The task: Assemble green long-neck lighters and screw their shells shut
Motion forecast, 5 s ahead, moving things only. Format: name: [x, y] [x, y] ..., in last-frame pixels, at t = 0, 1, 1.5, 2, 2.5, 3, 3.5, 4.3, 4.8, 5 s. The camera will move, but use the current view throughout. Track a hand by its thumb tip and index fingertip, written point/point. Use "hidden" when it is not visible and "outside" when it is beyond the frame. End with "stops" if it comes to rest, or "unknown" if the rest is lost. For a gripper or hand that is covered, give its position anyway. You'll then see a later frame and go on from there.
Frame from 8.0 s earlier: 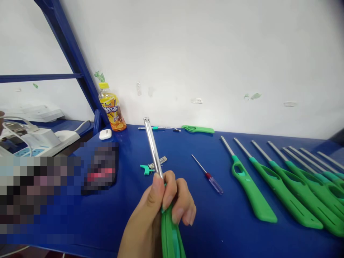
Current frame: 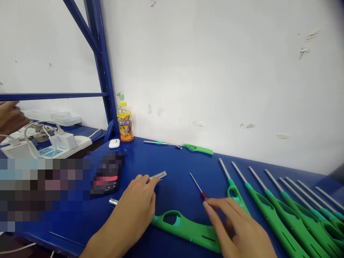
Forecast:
green long-neck lighter: [175, 223] [175, 223] [175, 223] [175, 223] [175, 223] [175, 223] [175, 223] [175, 223] [156, 214] [156, 212]
small screwdriver with red and purple handle: [203, 194] [202, 190] [196, 196] [205, 194] [249, 207] [235, 204] [235, 203] [243, 207] [253, 216] [246, 212]
tiny metal screw: hidden [167, 198] hidden hidden hidden [194, 214] [194, 215] [206, 220] [222, 230] [221, 228]
left hand: [151, 188]/[160, 182] [158, 193]/[164, 192] [165, 198]/[175, 201] [162, 190]/[164, 198] [178, 196]/[189, 202] [190, 212]/[198, 217] [190, 212]/[200, 217] [199, 219]/[214, 209] [214, 226]/[226, 227] [216, 226]/[223, 228]
right hand: [206, 207]/[204, 207] [205, 193]/[213, 204] [201, 196]/[203, 202] [211, 190]/[213, 196] [251, 187]/[252, 174] [247, 190]/[246, 186] [247, 189]/[244, 184] [248, 196]/[243, 189] [247, 200]/[244, 201] [241, 195]/[235, 193]

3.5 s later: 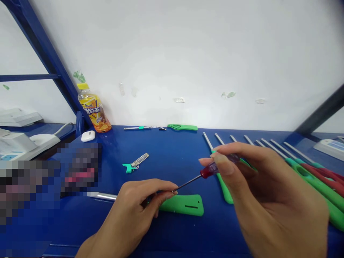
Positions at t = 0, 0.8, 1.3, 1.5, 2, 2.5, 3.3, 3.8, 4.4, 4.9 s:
green long-neck lighter: [167, 204] [167, 204] [143, 197] [143, 195] [150, 202] [151, 198] [150, 195] stops
small screwdriver with red and purple handle: [204, 173] [211, 176] [224, 181] [219, 179] [201, 176] [194, 173] [193, 171] [194, 172] [194, 174] [195, 172]
tiny metal screw: [174, 191] [184, 194] [202, 197] [201, 196] hidden hidden hidden hidden hidden hidden
left hand: [169, 189]/[180, 191] [178, 194]/[191, 182] [195, 196]/[205, 194] [196, 196]/[203, 195] [172, 213]/[184, 197] [171, 203]/[183, 190] [171, 198]/[183, 187] [171, 200]/[183, 187] [170, 199]/[182, 186] [172, 201]/[183, 187]
right hand: [217, 156]/[214, 152] [218, 164]/[212, 157] [220, 167]/[216, 169] [215, 164]/[208, 163] [191, 161]/[190, 150] [192, 161]/[184, 150] [197, 161]/[184, 143] [190, 164]/[183, 151] [193, 163]/[183, 157] [201, 160]/[182, 143]

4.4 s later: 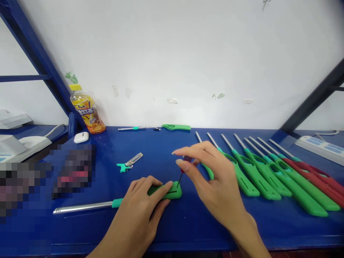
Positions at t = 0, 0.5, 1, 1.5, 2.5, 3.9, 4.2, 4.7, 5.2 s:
small screwdriver with red and purple handle: [182, 170] [183, 167] [183, 170] [184, 169] [184, 166] [191, 166] [190, 165] [183, 166] [184, 164]
left hand: [163, 196]/[174, 183] [165, 198]/[176, 184] [161, 196]/[178, 185] [161, 195]/[179, 187] [156, 196]/[178, 190] [158, 197]/[179, 190] [160, 197]/[179, 189] [164, 197]/[173, 190] [164, 197]/[172, 190]
right hand: [182, 160]/[173, 154] [190, 157]/[172, 142] [186, 159]/[171, 147] [185, 158]/[171, 150] [188, 160]/[171, 148] [192, 154]/[186, 147] [191, 154]/[184, 146] [175, 165]/[169, 155] [178, 161]/[171, 152]

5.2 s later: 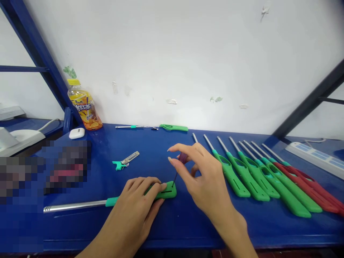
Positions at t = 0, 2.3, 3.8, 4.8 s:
green long-neck lighter: [140, 195] [182, 199] [179, 175] [179, 175]
small screwdriver with red and purple handle: [180, 163] hidden [165, 160] [148, 164]
left hand: [158, 195]/[167, 189] [189, 249]/[198, 230] [177, 221]/[181, 196] unknown
right hand: [174, 160]/[168, 151] [193, 219]/[185, 209] [175, 171]/[162, 163] [170, 153]/[168, 144]

